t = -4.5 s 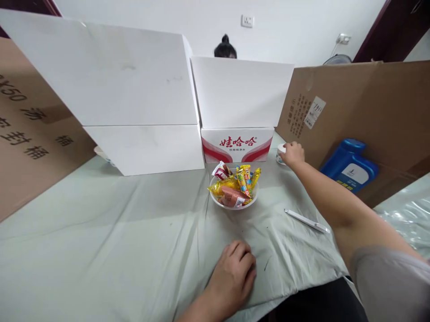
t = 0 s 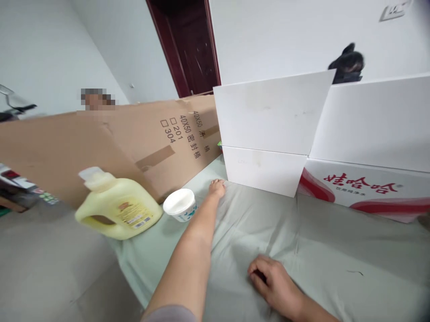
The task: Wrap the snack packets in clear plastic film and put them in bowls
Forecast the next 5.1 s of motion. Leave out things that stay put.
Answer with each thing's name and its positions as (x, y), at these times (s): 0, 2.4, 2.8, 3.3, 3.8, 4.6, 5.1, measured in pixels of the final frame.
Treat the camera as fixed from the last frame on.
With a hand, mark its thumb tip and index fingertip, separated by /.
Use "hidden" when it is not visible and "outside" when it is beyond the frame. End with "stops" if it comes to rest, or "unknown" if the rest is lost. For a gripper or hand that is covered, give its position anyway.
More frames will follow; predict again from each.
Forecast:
translucent pink plastic bowl: hidden (219, 169) (217, 179) (220, 186) (235, 215) (277, 256) (272, 249)
heap of assorted wrapped snack packets: hidden (212, 156) (206, 166) (207, 174) (224, 198) (260, 229) (255, 227)
left hand: (226, 185)/(224, 181) (215, 171)/(215, 166) (213, 183)/(213, 177) (214, 196)/(211, 192) (224, 227)/(224, 225) (228, 216)/(225, 206) unknown
right hand: (255, 275)/(249, 278) (255, 288)/(249, 289) (255, 283)/(248, 284) (253, 278)/(247, 279) (254, 257)/(251, 257) (292, 271)/(289, 245) (293, 270)/(288, 248)

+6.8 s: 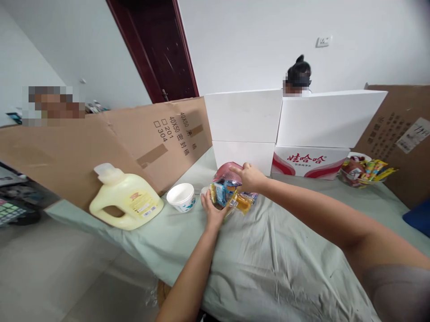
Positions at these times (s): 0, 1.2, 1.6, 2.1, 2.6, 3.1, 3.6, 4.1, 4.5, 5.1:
white paper bowl with teal pattern: (181, 195) (181, 195) (181, 195) (182, 195) (176, 181) (323, 225) (337, 195) stops
translucent pink plastic bowl: (230, 174) (303, 184) (293, 186) (289, 185) stops
heap of assorted wrapped snack packets: (230, 196) (250, 187) (244, 188) stops
round yellow wrapped pastry: (212, 193) (237, 180) (228, 187) stops
small yellow snack packet: hidden hidden hidden (249, 204) (249, 204) (249, 204) (249, 204) (271, 218) (303, 242) (315, 246)
sheet of clear plastic film: hidden hidden hidden hidden hidden hidden hidden (278, 225) (305, 236) (316, 241)
white pen-shaped cutter: (388, 253) (388, 253) (388, 253) (388, 253) (388, 253) (388, 253) (388, 253) (367, 250) (320, 246) (376, 257)
left hand: (230, 203)/(208, 190) (243, 192)/(234, 178) (239, 197)/(229, 185) (195, 197)/(190, 192) (179, 181)/(176, 181) (321, 247)/(324, 237) (230, 202)/(233, 189) (273, 214)/(268, 213) (296, 216)/(292, 220) (304, 236)/(306, 236)
right hand: (233, 190)/(230, 167) (321, 185)/(324, 187) (304, 203)/(303, 207) (309, 234)/(302, 235) (316, 240)/(308, 240) (344, 241)/(337, 238) (354, 223)/(348, 213) (383, 263)/(369, 255) (342, 257)/(327, 251) (333, 249)/(326, 239)

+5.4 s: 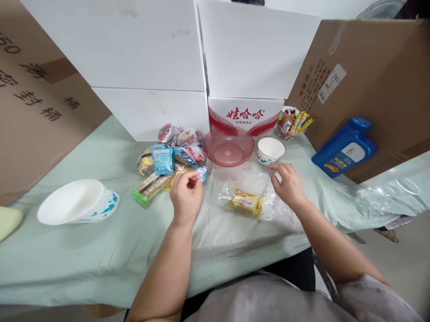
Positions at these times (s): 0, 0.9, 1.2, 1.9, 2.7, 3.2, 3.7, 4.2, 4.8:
small yellow snack packet: (247, 202) (241, 202) (236, 149) (233, 152) stops
sheet of clear plastic film: (250, 193) (238, 210) (241, 205) (247, 203) (245, 214) (247, 203) (252, 193) (242, 215) (244, 223)
left hand: (203, 180)/(203, 177) (229, 222)/(227, 214) (229, 221)/(227, 212) (234, 232)/(235, 214) (229, 211)/(228, 201) (225, 223)/(228, 222) (228, 203)/(228, 206) (216, 200)/(215, 196) (214, 213)/(214, 206)
right hand: (271, 176)/(268, 172) (246, 206)/(240, 193) (237, 157)/(238, 139) (275, 224)/(267, 202) (281, 215)/(278, 219) (284, 195)/(283, 195) (288, 200)/(283, 200) (275, 205)/(276, 194) (281, 214)/(275, 206)

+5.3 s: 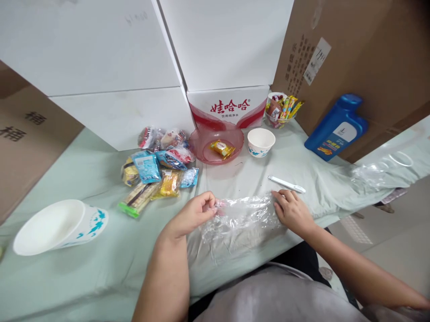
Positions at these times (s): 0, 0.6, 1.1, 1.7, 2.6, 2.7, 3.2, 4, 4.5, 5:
sheet of clear plastic film: (243, 216) (242, 208) (247, 212) (242, 219) (243, 220) (245, 221) (241, 208) (258, 215) (251, 204) (247, 205)
left hand: (215, 209)/(210, 208) (208, 215)/(196, 212) (208, 228)/(207, 229) (208, 246)/(208, 250) (209, 250)/(214, 245) (205, 247)/(210, 247) (202, 211)/(196, 206) (251, 230)/(247, 212) (253, 239)/(256, 229) (251, 236)/(253, 227)
right hand: (276, 202)/(271, 193) (273, 228)/(270, 215) (288, 219)/(279, 217) (290, 222)/(279, 221) (288, 226)/(278, 220) (290, 221)/(283, 219) (279, 193)/(278, 187) (294, 230)/(283, 229) (257, 200)/(252, 202) (233, 187)/(233, 181)

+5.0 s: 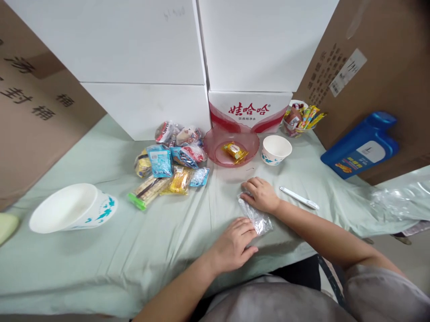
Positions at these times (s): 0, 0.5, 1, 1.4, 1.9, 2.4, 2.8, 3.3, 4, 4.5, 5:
sheet of clear plastic film: (255, 215) (250, 210) (252, 208) (257, 215) (253, 212) (248, 211) (274, 137) hidden hidden hidden hidden
white pen-shaped cutter: (299, 198) (299, 198) (299, 198) (299, 198) (299, 198) (299, 198) (299, 198) (299, 198) (299, 198) (293, 199) (288, 199)
small blue snack packet in film: (199, 177) (199, 177) (199, 177) (199, 177) (199, 177) (199, 177) (199, 177) (201, 178) (249, 201) stops
left hand: (257, 249)/(260, 239) (248, 231)/(252, 228) (245, 212)/(247, 209) (243, 218)/(252, 219) (244, 219)/(254, 217) (245, 216)/(249, 218) (243, 215)/(246, 217) (239, 217)/(242, 219) (238, 209)/(242, 203) (238, 208)/(237, 193) (239, 212)/(241, 198)
right hand: (242, 193)/(242, 186) (249, 210)/(246, 207) (258, 258)/(251, 231) (268, 231)/(255, 232) (252, 202)/(247, 197) (257, 218)/(246, 212) (279, 144)/(274, 141) (201, 191)/(200, 175) (267, 206)/(261, 192) (272, 202)/(264, 196) (289, 201)/(285, 194)

